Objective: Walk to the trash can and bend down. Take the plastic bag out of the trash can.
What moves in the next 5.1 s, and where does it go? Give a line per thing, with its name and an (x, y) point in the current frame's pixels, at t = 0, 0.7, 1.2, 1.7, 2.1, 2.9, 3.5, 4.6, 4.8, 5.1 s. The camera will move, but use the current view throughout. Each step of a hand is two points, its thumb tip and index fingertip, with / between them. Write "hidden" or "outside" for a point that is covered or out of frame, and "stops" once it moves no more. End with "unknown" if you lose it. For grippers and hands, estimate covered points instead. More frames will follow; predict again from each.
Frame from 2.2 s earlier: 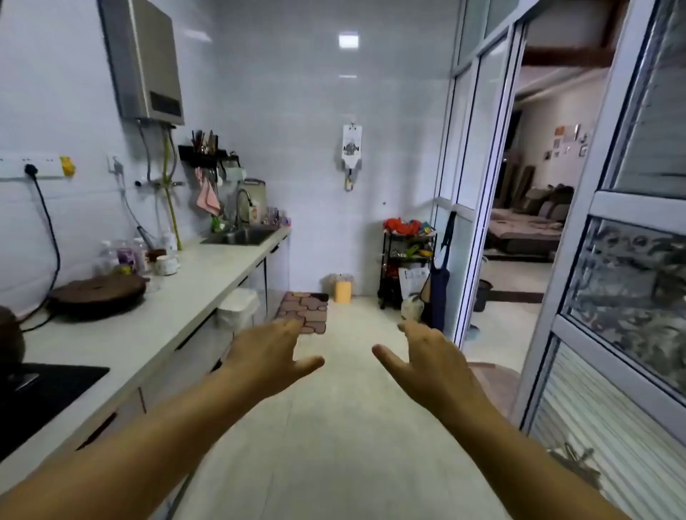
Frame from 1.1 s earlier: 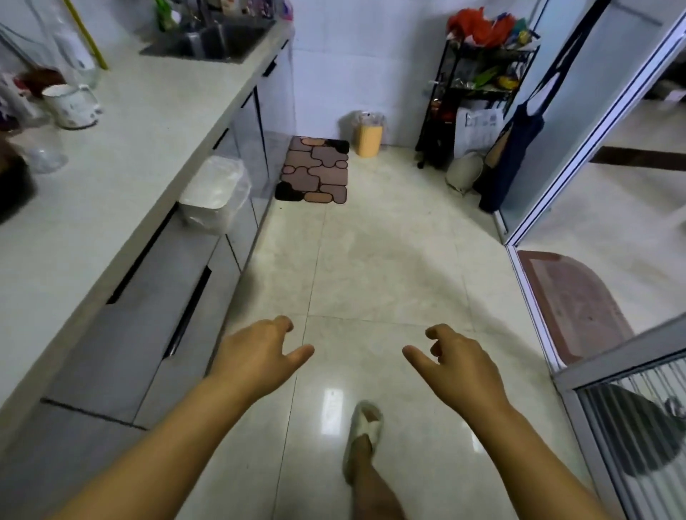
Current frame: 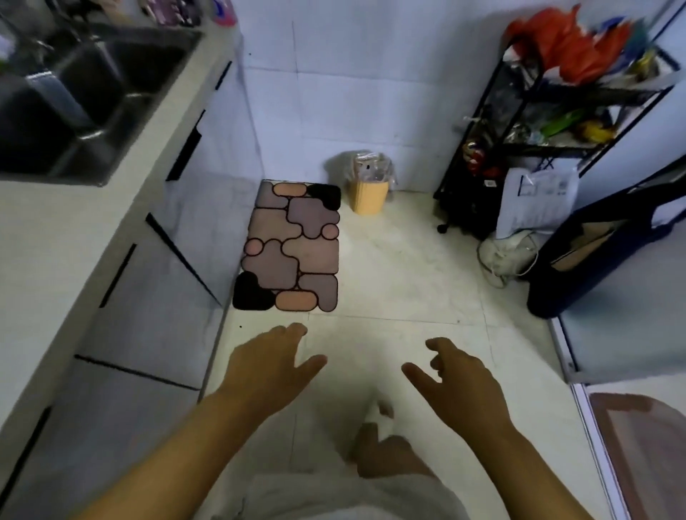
translucent plastic trash bag: (370, 168) (370, 168) (370, 168) (370, 168) (370, 168) (372, 162) (372, 157) (389, 135) (386, 135) (385, 125)
left hand: (329, 349)/(308, 314) (360, 106)/(348, 107) (358, 69)/(351, 73) (362, 138)/(358, 139) (355, 163)/(350, 162) (353, 162)/(354, 159) (358, 150)/(347, 149) (386, 129)/(387, 135) (380, 131)/(388, 127) (385, 130)/(391, 120)
right hand: (400, 358)/(421, 329) (400, 104)/(411, 104) (377, 71)/(389, 79) (376, 144)/(383, 149) (385, 162)/(391, 171) (397, 167)/(396, 160) (388, 151)/(387, 154) (402, 128)/(396, 132) (395, 131)/(390, 125) (381, 125)/(380, 118)

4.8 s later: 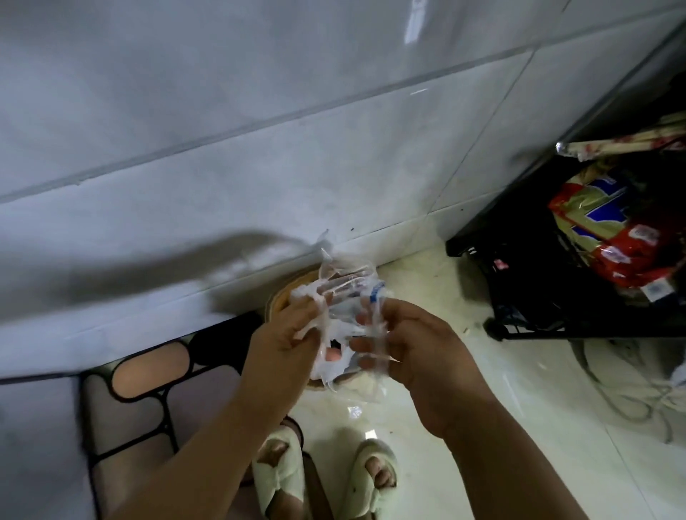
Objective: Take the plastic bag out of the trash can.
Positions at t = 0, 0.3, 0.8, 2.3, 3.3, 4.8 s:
translucent plastic trash bag: (345, 322) (329, 299) (320, 300) (316, 321) (316, 328) (290, 376)
left hand: (322, 323)/(343, 298) (342, 332)/(353, 293) (337, 320)/(350, 283) (296, 321)/(316, 308) (307, 327)/(306, 350) (289, 321)/(329, 276)
right hand: (384, 325)/(352, 307) (319, 336)/(307, 319) (319, 319)/(333, 324) (356, 326)/(341, 319) (341, 343)/(337, 331) (376, 273)/(328, 265)

